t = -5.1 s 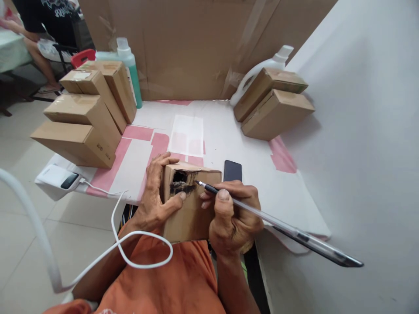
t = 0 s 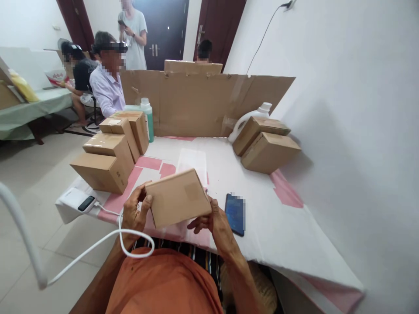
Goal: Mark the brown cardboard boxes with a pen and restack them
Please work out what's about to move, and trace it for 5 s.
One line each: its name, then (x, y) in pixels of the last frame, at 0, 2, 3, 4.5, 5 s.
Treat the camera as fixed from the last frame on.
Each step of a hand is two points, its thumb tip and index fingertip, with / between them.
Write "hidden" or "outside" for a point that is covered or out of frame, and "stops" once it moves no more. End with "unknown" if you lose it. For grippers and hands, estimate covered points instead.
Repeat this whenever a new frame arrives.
brown cardboard box with torn black patch: (178, 198) (277, 163) stops
brown cardboard box with black ring mark: (100, 172) (100, 172) (175, 177) (178, 203) (179, 229)
left hand: (152, 192)/(154, 185) (142, 151)/(116, 144) (157, 177)/(153, 167) (166, 194)/(161, 179) (171, 209)/(163, 196)

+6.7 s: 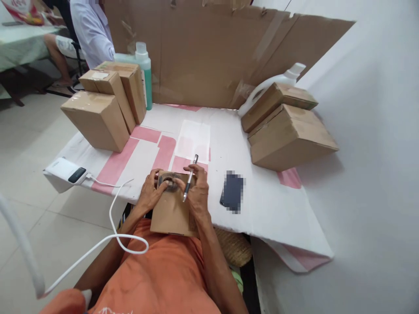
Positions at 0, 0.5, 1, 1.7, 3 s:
pen with black grip: (190, 178) (196, 178) (190, 180) (185, 194) (199, 182)
left hand: (166, 181)/(162, 171) (169, 185)/(163, 172) (172, 193)/(163, 171) stops
right hand: (179, 176)/(189, 167) (185, 171)/(185, 168) (188, 175)/(178, 182) (179, 181)/(182, 167) (185, 176)/(185, 176)

